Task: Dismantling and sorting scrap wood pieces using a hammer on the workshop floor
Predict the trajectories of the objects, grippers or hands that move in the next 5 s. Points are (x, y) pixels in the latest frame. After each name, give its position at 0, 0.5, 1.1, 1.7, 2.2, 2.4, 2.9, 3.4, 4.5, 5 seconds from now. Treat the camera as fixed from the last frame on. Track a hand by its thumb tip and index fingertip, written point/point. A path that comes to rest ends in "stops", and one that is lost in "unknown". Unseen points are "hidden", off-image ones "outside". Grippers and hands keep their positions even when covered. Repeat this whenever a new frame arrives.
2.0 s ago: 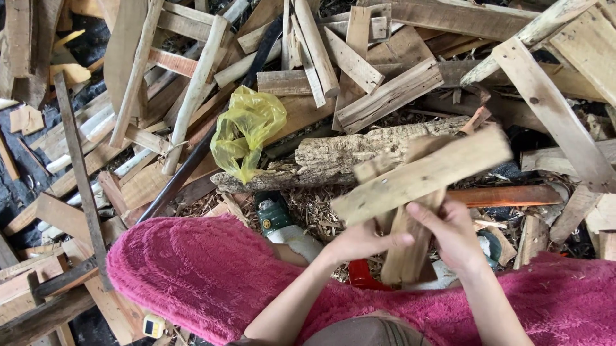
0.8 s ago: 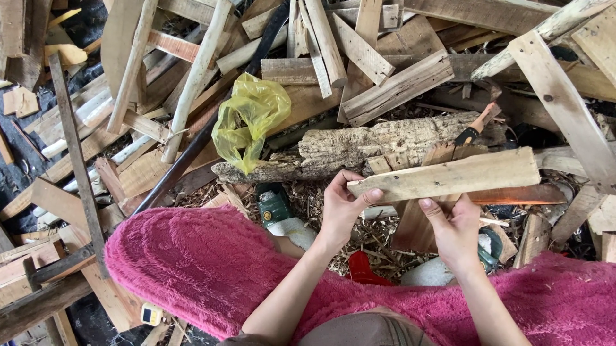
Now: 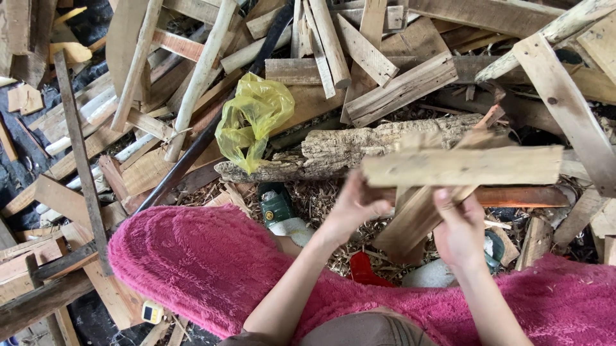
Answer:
nailed-together wooden planks: (443, 181) (421, 162) (379, 135) (386, 130) (396, 122) stops
claw hammer with black grip: (478, 128) (478, 128) (484, 146) (469, 184) (429, 224) (440, 237) (419, 227) (418, 226) (435, 228) (444, 228)
left hand: (403, 208)/(385, 168) (401, 215)/(400, 205) (344, 179)/(340, 142) (350, 161)/(342, 121) (353, 155)/(359, 109) (351, 163)/(366, 112) (353, 162)/(366, 112) (352, 158)/(367, 111) stops
right hand: (434, 188)/(437, 183) (493, 167)/(484, 153) (470, 147)/(467, 148) (459, 211)/(465, 197) (445, 241)/(457, 210) (459, 247)/(460, 213) (442, 211)/(434, 198) (443, 215)/(437, 186) (449, 225)/(449, 191) (449, 226)/(448, 192)

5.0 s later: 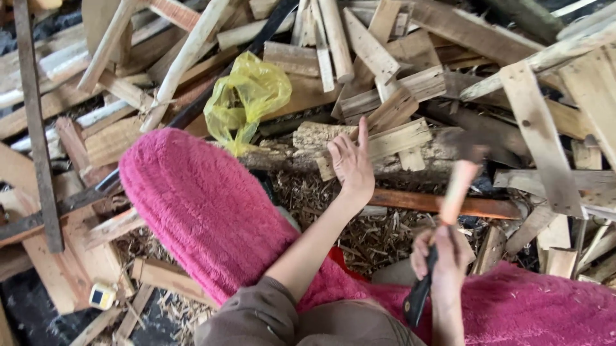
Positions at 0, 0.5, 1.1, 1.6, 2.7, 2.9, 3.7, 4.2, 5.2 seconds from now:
nailed-together wooden planks: (388, 131) (391, 127) (390, 124) (392, 124) (416, 108) (416, 111) (437, 191) (446, 182) (419, 162)
claw hammer with black grip: (445, 223) (433, 221) (442, 220) (459, 221) (465, 210) (473, 215) (414, 201) stops
left hand: (344, 160)/(360, 114) (348, 159)/(361, 113) (346, 154)/(362, 109) (350, 153)/(363, 109) (382, 155)/(372, 107) (394, 160)/(381, 131) (415, 237)/(404, 219) (425, 234)/(411, 200) (418, 200)/(398, 157)
right hand: (433, 229)/(433, 198) (423, 232)/(424, 204) (429, 231)/(438, 198) (445, 235)/(455, 202) (454, 216)/(458, 193) (457, 222)/(475, 198) (469, 172)/(463, 180) (493, 165)/(473, 169) (446, 165)/(433, 172)

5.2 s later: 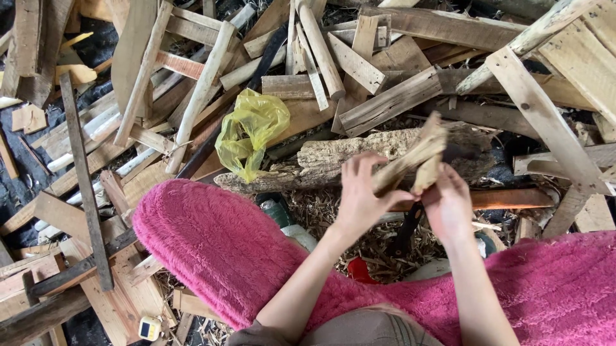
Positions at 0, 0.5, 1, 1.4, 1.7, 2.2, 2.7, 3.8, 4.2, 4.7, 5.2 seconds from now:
nailed-together wooden planks: (412, 161) (397, 157) (408, 156) stops
left hand: (415, 198)/(391, 159) (384, 162)/(372, 169) (404, 175)/(392, 176) (406, 179)/(395, 183) (400, 174)/(388, 172) (403, 173)/(389, 174) (409, 179)/(393, 182) (402, 175)/(387, 177) (402, 174)/(390, 174) stops
right hand: (441, 160)/(429, 169) (415, 170)/(406, 178) (414, 168)/(406, 182) (418, 168)/(407, 183) (405, 175)/(396, 188) (410, 173)/(400, 178) (417, 165)/(411, 185) (415, 165)/(405, 180) (414, 163)/(411, 188) (413, 166)/(407, 191) (413, 167)/(404, 186)

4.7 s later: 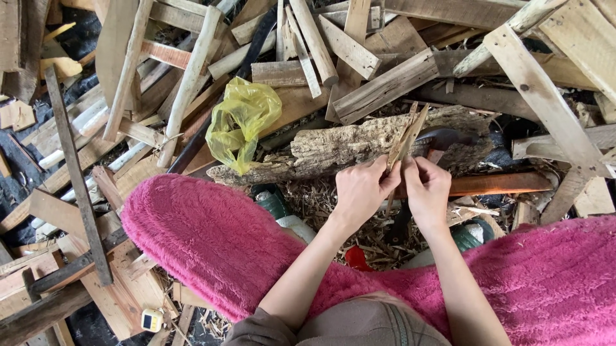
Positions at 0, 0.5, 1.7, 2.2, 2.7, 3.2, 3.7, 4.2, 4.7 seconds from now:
nailed-together wooden planks: (403, 146) (405, 146) (404, 146) (404, 143) (407, 150) (422, 151) (436, 137) (446, 168) (437, 172)
left hand: (397, 165)/(385, 162) (397, 165)/(385, 164) (397, 164)/(384, 159) (398, 169)/(385, 163) (402, 184)/(395, 177) (401, 176)/(384, 151) (410, 183)/(385, 156) (403, 201)/(409, 178) (412, 207)/(404, 199)
right hand: (408, 157)/(402, 184) (409, 158)/(399, 179) (410, 160)/(397, 175) (412, 156)/(402, 169) (418, 154)/(408, 166) (461, 163)/(453, 159) (495, 164)/(494, 156) (546, 160)/(512, 143) (550, 164)/(518, 145)

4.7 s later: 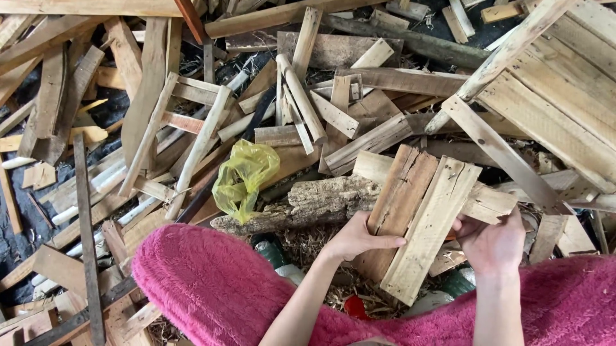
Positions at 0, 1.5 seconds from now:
nailed-together wooden planks: (419, 211) (400, 209)
left hand: (399, 245)/(392, 238) (394, 240)/(395, 222)
right hand: (515, 203)/(485, 186) (403, 224)/(405, 206)

